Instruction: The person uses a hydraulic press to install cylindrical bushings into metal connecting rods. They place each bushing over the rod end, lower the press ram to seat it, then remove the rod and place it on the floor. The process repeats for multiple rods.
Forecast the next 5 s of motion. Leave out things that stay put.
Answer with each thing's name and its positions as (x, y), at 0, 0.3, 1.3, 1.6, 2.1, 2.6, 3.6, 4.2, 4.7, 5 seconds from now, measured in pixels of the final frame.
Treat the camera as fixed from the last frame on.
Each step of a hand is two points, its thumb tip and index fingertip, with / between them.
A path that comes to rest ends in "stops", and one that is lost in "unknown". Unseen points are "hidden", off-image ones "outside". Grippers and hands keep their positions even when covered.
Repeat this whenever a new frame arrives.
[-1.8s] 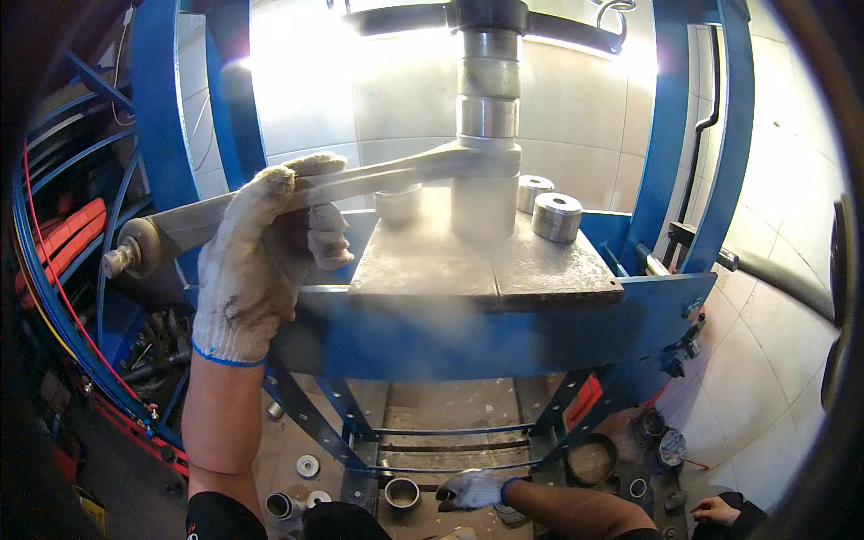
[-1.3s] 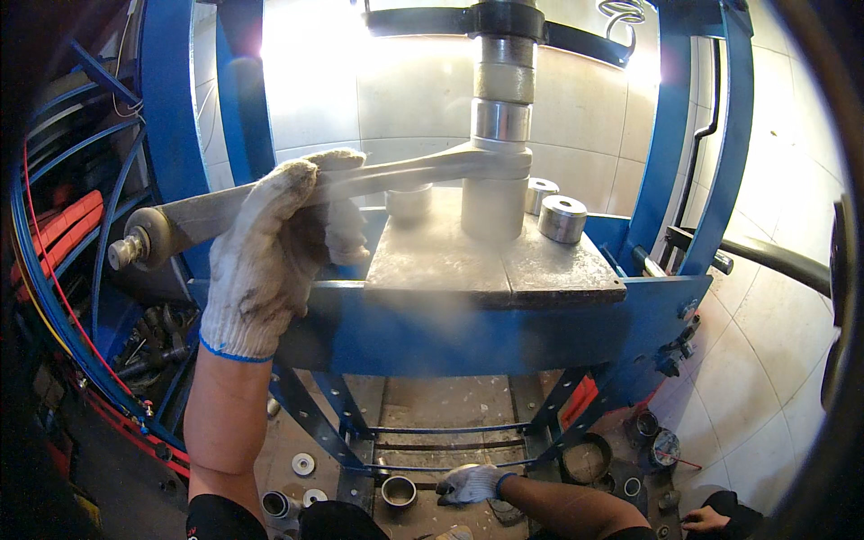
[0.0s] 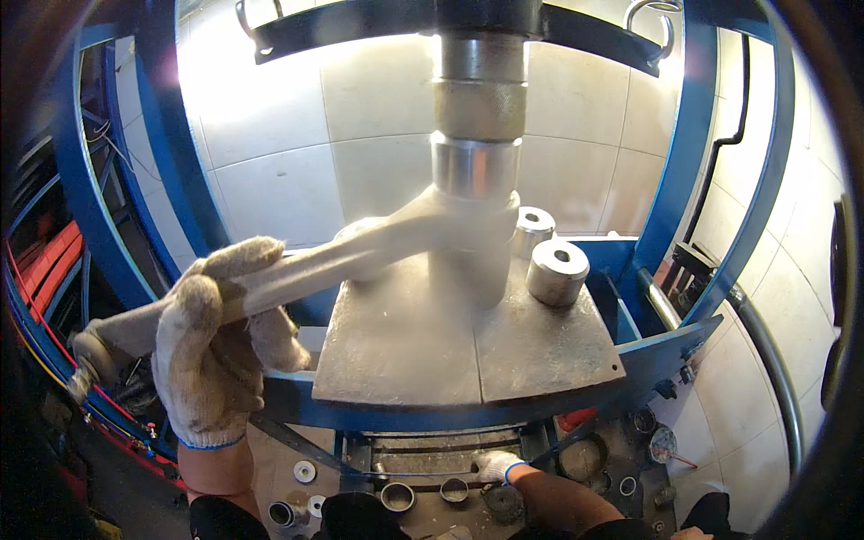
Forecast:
long metal control arm with ball joint: (311, 270) (317, 280) (291, 292) (293, 293) (301, 293) (303, 292) (285, 292) stops
metal and rubber bushing: (362, 238) (362, 238) (362, 238) (362, 238) (362, 238) (362, 238) hidden (348, 382) (491, 386) (577, 175)
left hand: (192, 283)/(256, 254) (197, 293)/(254, 267) (204, 288)/(267, 265) (204, 296)/(266, 269) (194, 298)/(255, 268) (188, 296)/(242, 261) (370, 296)/(353, 235) (380, 438)/(354, 328) (494, 448)/(448, 294) (434, 441)/(366, 302)
right hand: (468, 482)/(477, 468) (465, 470)/(474, 462) (451, 494)/(467, 484) (451, 495)/(467, 484) (451, 493)/(468, 486) (451, 491)/(466, 486) (542, 535)/(525, 487) (500, 505)/(514, 410) (514, 493)/(490, 321) (621, 189)/(567, 143)

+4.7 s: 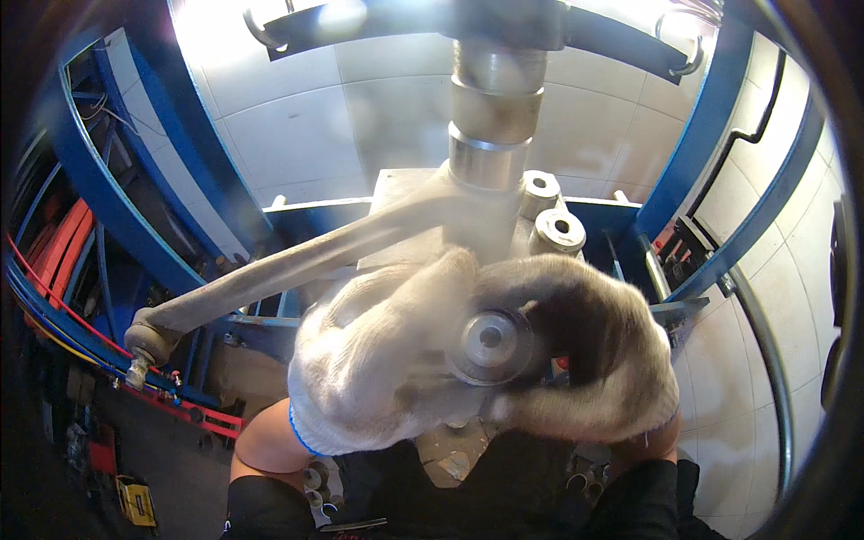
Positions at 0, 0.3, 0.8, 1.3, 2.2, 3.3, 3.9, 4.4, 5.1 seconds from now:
metal and rubber bushing: (490, 344) (584, 163) (551, 159) (549, 156) (558, 153) (599, 177) (597, 167) (563, 153) (547, 144)
left hand: (490, 391)/(460, 270) (444, 383)/(392, 271) (323, 288)/(303, 285) (315, 289)/(305, 288) (322, 307)/(308, 299) (342, 336)/(326, 304) (340, 341)/(321, 309) (336, 334)/(311, 310) (326, 300)/(315, 296)
right hand: (501, 431)/(493, 292) (620, 194)/(580, 129) (591, 167)/(548, 119) (600, 181)/(550, 119) (565, 195)/(560, 136) (626, 176)/(598, 132) (615, 174)/(608, 129) (618, 174)/(571, 110) (572, 172)/(549, 124)

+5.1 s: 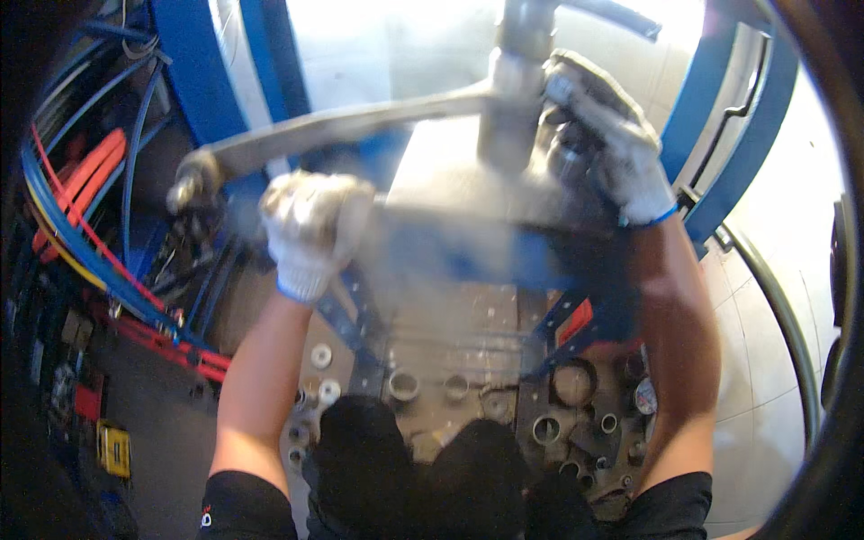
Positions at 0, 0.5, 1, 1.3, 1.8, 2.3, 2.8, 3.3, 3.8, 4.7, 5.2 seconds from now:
long metal control arm with ball joint: (331, 128) (331, 128) (331, 128) (360, 144) (375, 156) (365, 162) (371, 162) (377, 160) (356, 134) (356, 146) (365, 147)
metal and rubber bushing: (559, 86) (558, 87) (557, 88) (557, 88) (569, 96) (572, 96) (565, 92) (558, 86) (584, 91) (575, 186) (574, 182)
left hand: (364, 192)/(354, 189) (368, 181)/(341, 206) (363, 181)/(345, 180) (341, 190)/(324, 137) (323, 165)/(308, 128) (309, 164)/(316, 131) (322, 159)/(294, 130) (301, 175)/(282, 142) (283, 164)/(269, 133) (280, 152)/(290, 119) (288, 157)/(297, 138)
right hand: (578, 105)/(561, 74) (588, 92)/(568, 78) (577, 98)/(562, 71) (586, 102)/(572, 72) (594, 113)/(595, 79) (596, 116)/(595, 82) (590, 116)/(590, 79) (579, 109)/(574, 72) (583, 118)/(583, 68) (555, 207)/(586, 159) (590, 191)/(609, 161)

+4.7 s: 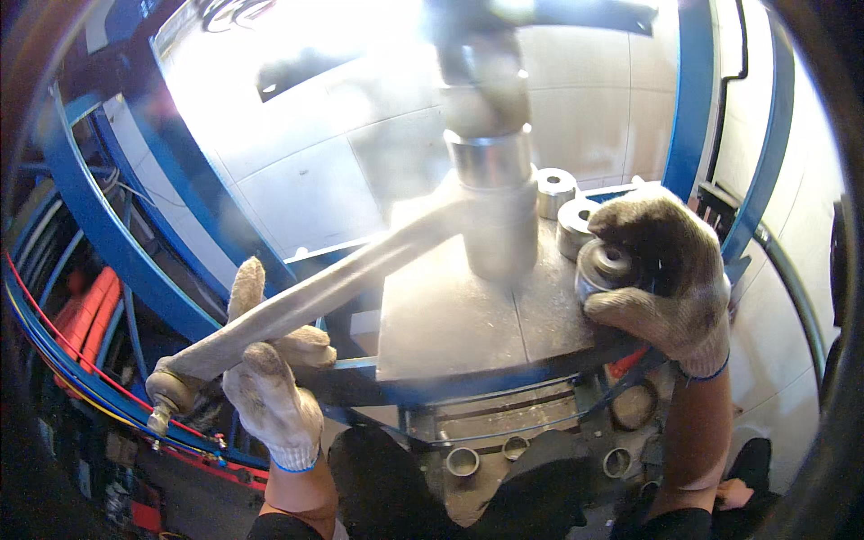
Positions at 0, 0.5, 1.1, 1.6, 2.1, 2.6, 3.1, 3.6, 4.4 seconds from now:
long metal control arm with ball joint: (331, 290) (335, 302) (338, 324) (328, 315) (297, 299) (317, 286) (322, 291) (380, 259) (319, 284)
shiny cylindrical press adapter: (490, 158) (490, 158) (490, 158) (490, 158) (508, 150) (510, 151) (516, 149) (503, 155) (519, 148)
left hand: (241, 346)/(250, 273) (252, 353)/(265, 293) (298, 377)/(290, 309) (273, 364)/(290, 301) (189, 367)/(221, 279) (197, 345)/(223, 301) (199, 331)/(233, 295) (206, 317)/(232, 272) (195, 332)/(227, 293)
right hand: (587, 303)/(610, 227) (621, 265)/(631, 210) (664, 236)/(651, 196) (624, 168)/(618, 124) (524, 177)/(508, 112) (539, 157)/(530, 89) (533, 175)/(522, 105) (745, 304)/(751, 295) (505, 168)/(500, 116)

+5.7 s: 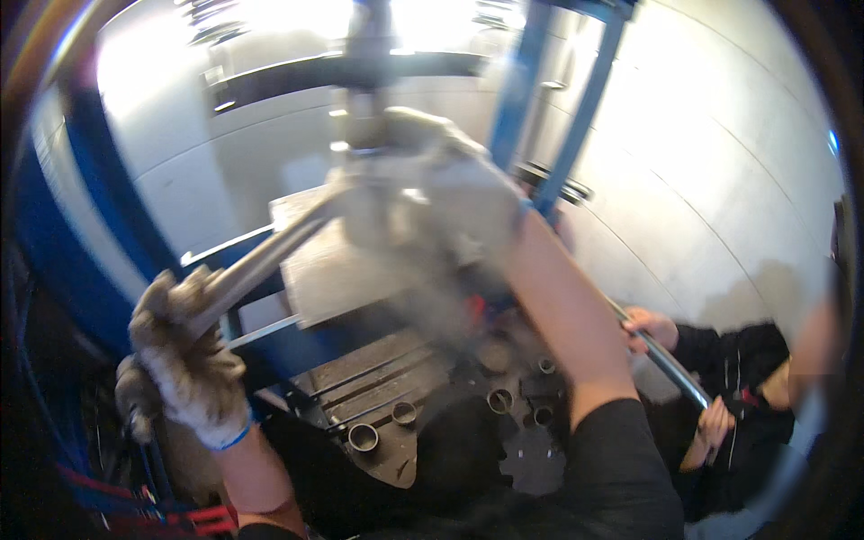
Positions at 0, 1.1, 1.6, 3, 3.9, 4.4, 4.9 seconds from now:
long metal control arm with ball joint: (254, 267) (265, 261) (253, 291) (282, 350) (276, 378) (288, 407) (296, 425)
shiny cylindrical press adapter: (362, 165) (363, 163) (373, 170) (442, 201) stops
left hand: (144, 340)/(160, 286) (143, 332)/(164, 282) (146, 395)/(153, 337) (132, 391)/(155, 341) (82, 429)/(84, 380) (75, 447)/(76, 404) (107, 473)/(68, 435)
right hand: (361, 172)/(351, 144) (355, 174)/(353, 145) (368, 188)/(392, 102) (436, 319)/(411, 249) (461, 349)/(408, 289) (451, 369)/(397, 322) (445, 380)/(394, 338)

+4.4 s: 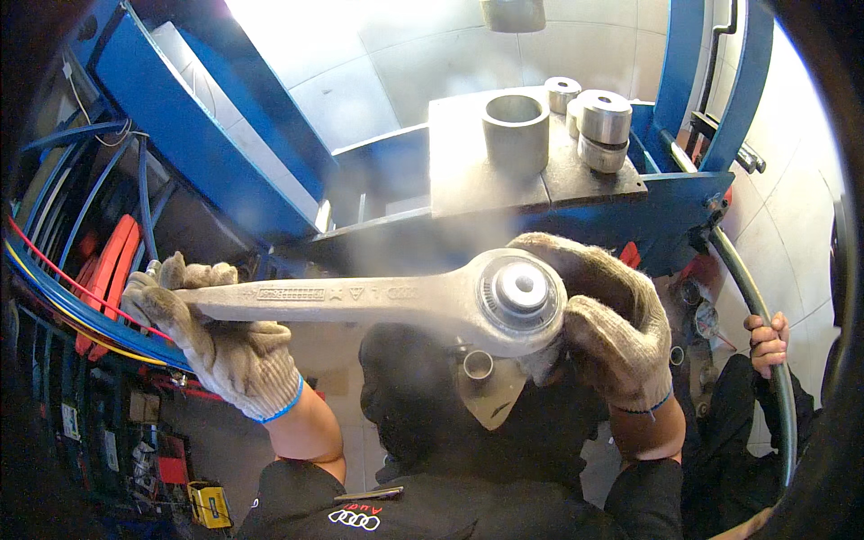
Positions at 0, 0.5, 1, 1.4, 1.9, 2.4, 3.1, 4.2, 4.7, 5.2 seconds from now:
long metal control arm with ball joint: (371, 297) (370, 318) (360, 351) (368, 387) (401, 358) (374, 353) (398, 379) (369, 368) (359, 282) (353, 164)
left hand: (150, 299)/(170, 265) (165, 319)/(145, 286) (147, 394)/(140, 377) (177, 477)/(172, 426) (249, 379)/(241, 326) (280, 334)/(282, 313) (194, 406)/(229, 431) (109, 419)/(130, 423) (190, 291)/(189, 235) (233, 239)/(229, 199)
right hand: (568, 307)/(530, 240) (560, 321)/(525, 259) (554, 330)/(527, 271) (547, 344)/(521, 275) (538, 355)/(563, 256) (511, 360)/(540, 263) (531, 347)/(518, 290) (519, 300)/(493, 262) (543, 263)/(506, 239) (642, 109)/(649, 72)

